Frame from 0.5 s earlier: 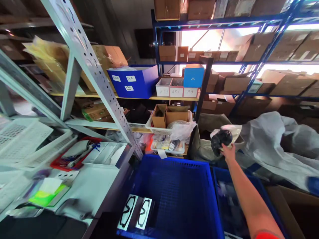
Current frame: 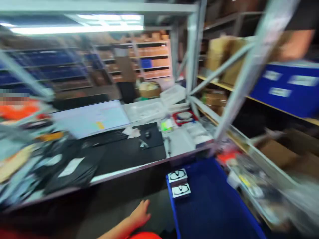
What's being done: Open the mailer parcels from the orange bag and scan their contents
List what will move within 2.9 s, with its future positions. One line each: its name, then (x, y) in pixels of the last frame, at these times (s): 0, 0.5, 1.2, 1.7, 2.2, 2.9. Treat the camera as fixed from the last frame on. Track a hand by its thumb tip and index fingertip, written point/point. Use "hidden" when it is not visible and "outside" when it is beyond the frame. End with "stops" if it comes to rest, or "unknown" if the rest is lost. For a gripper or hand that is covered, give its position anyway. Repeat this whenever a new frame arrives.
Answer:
left hand: (148, 219)/(149, 206) (116, 230)/(119, 221) (76, 174)/(82, 170) (70, 168)/(74, 167) stops

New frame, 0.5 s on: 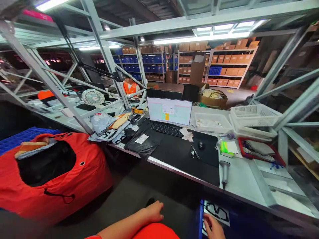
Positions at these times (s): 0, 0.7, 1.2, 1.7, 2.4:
left hand: (162, 220)/(163, 211) (147, 145)/(151, 144) (143, 137)/(145, 137) stops
right hand: (203, 216)/(201, 214) (198, 146)/(206, 146) (195, 142)/(202, 140) stops

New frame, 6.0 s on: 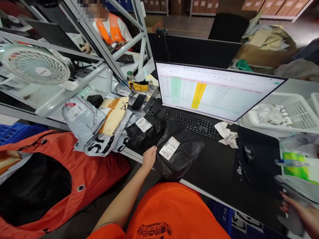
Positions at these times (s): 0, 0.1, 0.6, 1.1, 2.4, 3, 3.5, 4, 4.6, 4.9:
large black mailer with white label: (178, 150) (180, 150) (185, 154) (183, 152) (174, 153) (173, 154) (173, 154) (173, 154) (173, 154) (187, 162)
grey handheld barcode scanner: (294, 202) (276, 191) (192, 170) (199, 172) (290, 206) stops
left hand: (156, 147)/(158, 149) (158, 148)/(160, 149) (166, 150)/(169, 151) (164, 148)/(165, 150) (164, 167)/(163, 164) (154, 152)/(153, 147) (163, 136)/(162, 128) (158, 133)/(157, 132) (156, 129)/(157, 130) (167, 141)/(168, 142)
right hand: (271, 191)/(270, 188) (261, 190)/(259, 186) (192, 181)/(187, 176) (197, 188)/(193, 177) (229, 156)/(234, 151) (204, 136)/(204, 134) (210, 152)/(210, 147) (205, 137)/(203, 129) (241, 178)/(248, 177) (242, 174)/(244, 172)

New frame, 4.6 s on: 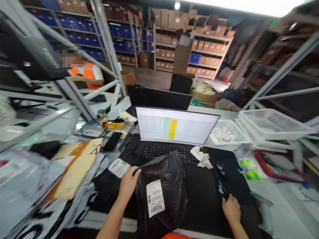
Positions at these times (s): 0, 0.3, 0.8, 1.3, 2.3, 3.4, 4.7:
large black mailer with white label: (162, 195) (180, 198) (176, 189) (182, 202) (185, 207) (170, 235) (179, 201)
slim black utility knife: (223, 188) (225, 190) (229, 196) (202, 190) (219, 193) (220, 200) (220, 200)
cream and white pouch with black lettering: hidden hidden hidden hidden hidden (161, 216) (197, 170)
left hand: (141, 168)/(142, 169) (159, 179)/(158, 180) (147, 189)/(145, 180) (156, 184)/(156, 180) (161, 195)/(155, 191) (154, 187)/(150, 198) (130, 195)/(146, 183)
right hand: (227, 198)/(231, 196) (226, 193)/(227, 190) (229, 204)/(227, 198) (206, 196)/(203, 182) (218, 199)/(218, 190) outside (211, 192)/(208, 195)

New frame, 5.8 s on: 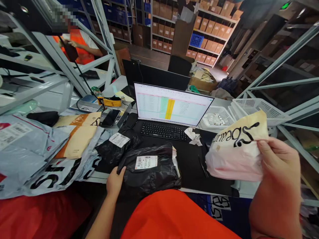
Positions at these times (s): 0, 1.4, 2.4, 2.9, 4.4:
large black mailer with white label: (150, 170) (130, 170) stops
grey handheld barcode scanner: (237, 176) (237, 176) (236, 173) (228, 166) hidden
cream and white pouch with black lettering: (237, 150) (163, 167) (159, 165) (161, 164) (164, 167)
left hand: (126, 167)/(122, 167) (150, 171)/(148, 169) (141, 169)/(140, 169) (144, 167)/(141, 166) (147, 169)/(146, 168)
right hand: (257, 142)/(255, 139) (175, 186)/(175, 177) (232, 177)/(242, 179) (222, 169)/(222, 169) unknown

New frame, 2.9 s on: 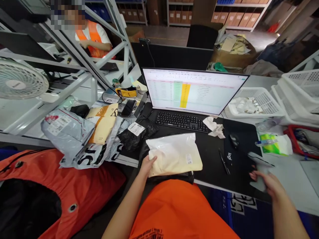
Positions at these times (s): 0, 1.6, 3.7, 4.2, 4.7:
large black mailer with white label: (145, 156) (145, 156) (145, 156) (145, 156) (169, 176)
grey handheld barcode scanner: (261, 169) hidden hidden hidden (254, 170)

